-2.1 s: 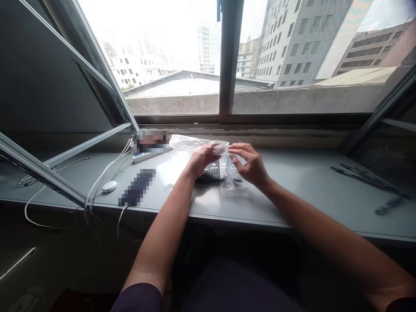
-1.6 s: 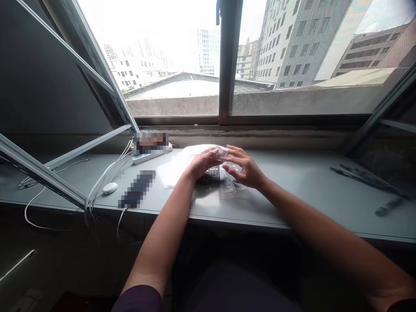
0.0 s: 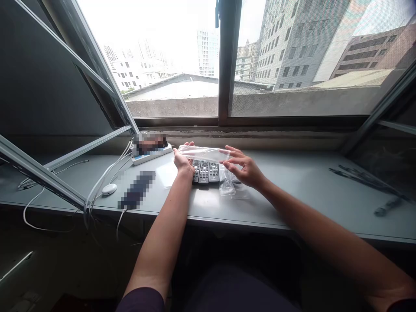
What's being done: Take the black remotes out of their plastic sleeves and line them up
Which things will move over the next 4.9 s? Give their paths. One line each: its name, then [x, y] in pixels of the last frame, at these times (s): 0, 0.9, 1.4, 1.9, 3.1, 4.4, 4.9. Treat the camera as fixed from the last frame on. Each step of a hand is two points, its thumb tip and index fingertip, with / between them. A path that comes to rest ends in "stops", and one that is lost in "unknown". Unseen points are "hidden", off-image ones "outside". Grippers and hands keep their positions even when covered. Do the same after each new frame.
clear plastic sleeve: [203, 153] [202, 150] [201, 151] [196, 148] [196, 149] [189, 148] [191, 149]
black remote control: [214, 172] [214, 172] [214, 172] [214, 172] [216, 167] [230, 147] [234, 151]
left hand: [174, 148]/[186, 142] [193, 136]/[205, 139] [198, 143]/[202, 143] [187, 142]/[190, 143] [187, 143]/[191, 143] [175, 141]/[181, 139] [178, 141]/[185, 140]
right hand: [224, 165]/[219, 168] [226, 163]/[219, 159] [225, 164]/[219, 158] [222, 170]/[219, 164] [218, 174]/[214, 166] [235, 163]/[229, 155] [238, 151]/[229, 155]

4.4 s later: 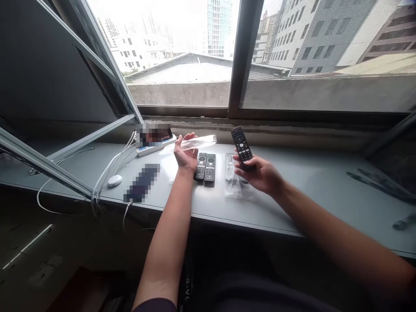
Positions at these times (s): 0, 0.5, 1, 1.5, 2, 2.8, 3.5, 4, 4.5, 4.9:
clear plastic sleeve: [195, 143] [197, 144] [199, 144] [200, 143] [203, 144] [202, 143] [202, 143] [197, 143] [199, 137] [198, 133]
black remote control: [242, 148] [247, 152] [246, 149] [248, 154] [247, 156] [242, 168] [246, 154] [236, 151] [231, 154] [222, 151]
left hand: [181, 135]/[187, 133] [184, 135]/[191, 134] [186, 135]/[194, 134] [187, 134]/[194, 132] [190, 133]/[198, 134] [189, 133]/[197, 134] [189, 133]/[197, 133] [181, 136]/[189, 133] [214, 140]/[215, 136] [214, 138]/[212, 133]
right hand: [245, 163]/[238, 154] [249, 150]/[239, 153] [251, 149]/[244, 149] [249, 151]/[239, 149] [250, 150]/[240, 150] [238, 165]/[239, 158] [237, 163]/[237, 155] [242, 155]/[244, 152] [238, 158]/[238, 157] [233, 164]/[235, 160]

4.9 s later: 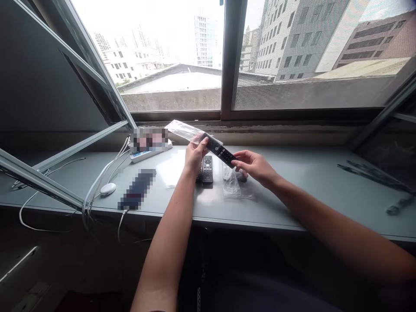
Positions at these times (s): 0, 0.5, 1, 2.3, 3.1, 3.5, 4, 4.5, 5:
clear plastic sleeve: [194, 134] [203, 132] [209, 135] [209, 141] [218, 161] [218, 171] stops
black remote control: [218, 150] [219, 149] [217, 147] [207, 140] [218, 162] [218, 169] stops
left hand: [210, 138]/[207, 134] [216, 141]/[217, 141] [221, 145]/[222, 143] [223, 158]/[224, 151] [218, 150]/[213, 145] [216, 160]/[216, 151] [202, 151]/[204, 151] [197, 152]/[193, 158] [198, 154]/[194, 161]
right hand: [230, 162]/[232, 159] [230, 162]/[234, 156] [229, 167]/[232, 156] [232, 163]/[229, 146] [227, 176]/[222, 181] [225, 182]/[221, 188] [226, 176]/[225, 183] [228, 172]/[230, 183] [228, 172]/[229, 183]

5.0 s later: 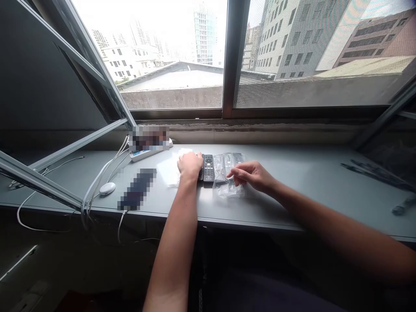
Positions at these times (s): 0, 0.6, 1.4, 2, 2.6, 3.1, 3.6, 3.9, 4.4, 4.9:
clear plastic sleeve: hidden hidden [217, 142] [212, 142] [210, 144] [206, 143] [212, 148] [212, 145] [207, 147] [206, 147]
left hand: [200, 153]/[195, 160] [201, 153]/[196, 159] [214, 140]/[210, 128] [202, 135]/[201, 125] [208, 135]/[215, 135] [213, 143]/[214, 143] [221, 149]/[224, 149] [202, 139]/[211, 137] [191, 139]/[200, 133] [189, 141]/[199, 137]
right hand: [231, 171]/[231, 182] [231, 171]/[230, 180] [231, 168]/[226, 165] [233, 169]/[235, 164] [240, 158]/[238, 157] [242, 156]/[235, 149] [234, 164]/[227, 158] [234, 164]/[228, 159] [230, 169]/[223, 160] [228, 173]/[222, 159]

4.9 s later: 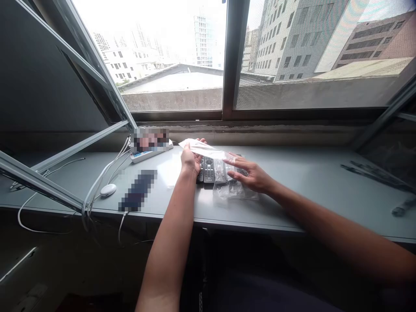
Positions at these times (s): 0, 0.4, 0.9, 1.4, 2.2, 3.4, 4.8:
black remote control: [209, 170] [209, 170] [209, 170] [202, 179] [212, 167] [233, 153] [240, 157]
clear plastic sleeve: [206, 149] [207, 150] [192, 143] [194, 144] [196, 146] stops
left hand: [190, 142]/[199, 139] [207, 142]/[212, 141] [179, 142]/[182, 141] stops
right hand: [228, 174]/[222, 160] [230, 173]/[223, 158] [218, 197]/[207, 179] [214, 206]/[202, 189] [220, 178]/[211, 169] [240, 151]/[231, 155] [241, 150]/[232, 155]

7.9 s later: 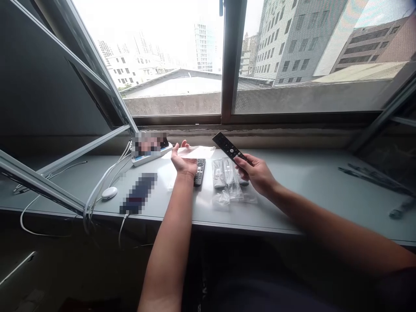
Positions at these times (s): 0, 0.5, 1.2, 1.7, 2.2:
black remote control: [231, 151] [227, 155] [225, 158] [222, 153] [220, 151]
clear plastic sleeve: [194, 152] [187, 155] [196, 146] [194, 145] [202, 144]
left hand: [178, 143]/[184, 140] [164, 149]/[173, 144] [200, 140]/[201, 138] [205, 141]/[202, 143] [214, 146]/[213, 145]

